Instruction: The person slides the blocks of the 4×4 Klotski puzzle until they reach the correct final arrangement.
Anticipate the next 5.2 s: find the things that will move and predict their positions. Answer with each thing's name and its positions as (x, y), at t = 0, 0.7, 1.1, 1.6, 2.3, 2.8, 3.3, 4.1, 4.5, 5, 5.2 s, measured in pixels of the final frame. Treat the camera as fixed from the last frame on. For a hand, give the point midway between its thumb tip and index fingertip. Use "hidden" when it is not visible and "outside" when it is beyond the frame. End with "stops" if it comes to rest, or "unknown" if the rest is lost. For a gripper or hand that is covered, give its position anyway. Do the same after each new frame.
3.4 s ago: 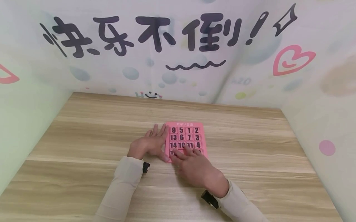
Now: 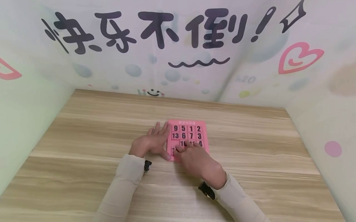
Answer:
pink number 13 tile: (175, 136) (176, 136) (176, 136) (175, 137) (175, 141) (175, 143) stops
right hand: (177, 155) (173, 143) unknown

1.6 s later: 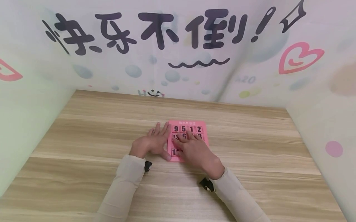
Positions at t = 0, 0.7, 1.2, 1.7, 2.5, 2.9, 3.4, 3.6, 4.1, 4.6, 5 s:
right hand: (173, 146) (174, 150) (175, 150) (175, 151) (172, 137) (172, 137) unknown

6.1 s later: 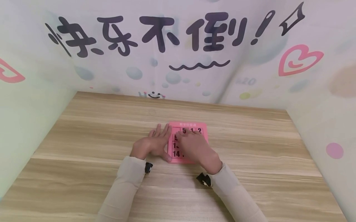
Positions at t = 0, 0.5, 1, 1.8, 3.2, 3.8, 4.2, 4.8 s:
pink number 5 tile: (184, 131) (184, 130) (184, 130) (184, 130) (183, 130) (180, 130) (176, 131) (176, 130)

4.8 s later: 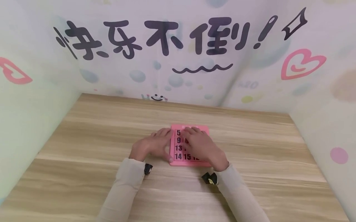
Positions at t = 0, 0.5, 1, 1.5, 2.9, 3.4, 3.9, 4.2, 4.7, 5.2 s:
pink number 1 tile: (194, 133) (194, 133) (194, 133) (193, 133) (187, 133) stops
right hand: (181, 138) (196, 141) (194, 143) (189, 142) (183, 141) (188, 138) (198, 141) (199, 143) stops

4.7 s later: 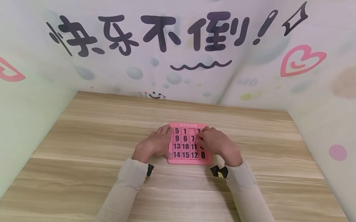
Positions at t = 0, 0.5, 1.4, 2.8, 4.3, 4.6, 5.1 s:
right hand: (197, 141) (198, 142) (193, 141) (190, 139) (200, 148) (199, 146) (199, 143)

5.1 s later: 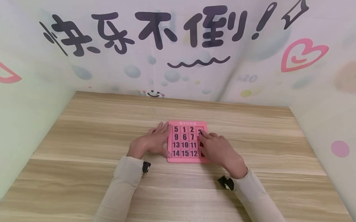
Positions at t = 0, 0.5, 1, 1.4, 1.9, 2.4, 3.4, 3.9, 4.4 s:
pink number 4 tile: (201, 145) (201, 145) (201, 145) (201, 145) (201, 145) (201, 144) (201, 141) (201, 138) (201, 137)
right hand: (198, 142) (197, 140) (197, 140) (197, 139) (199, 140) (204, 155) (201, 148) (200, 145) (199, 146)

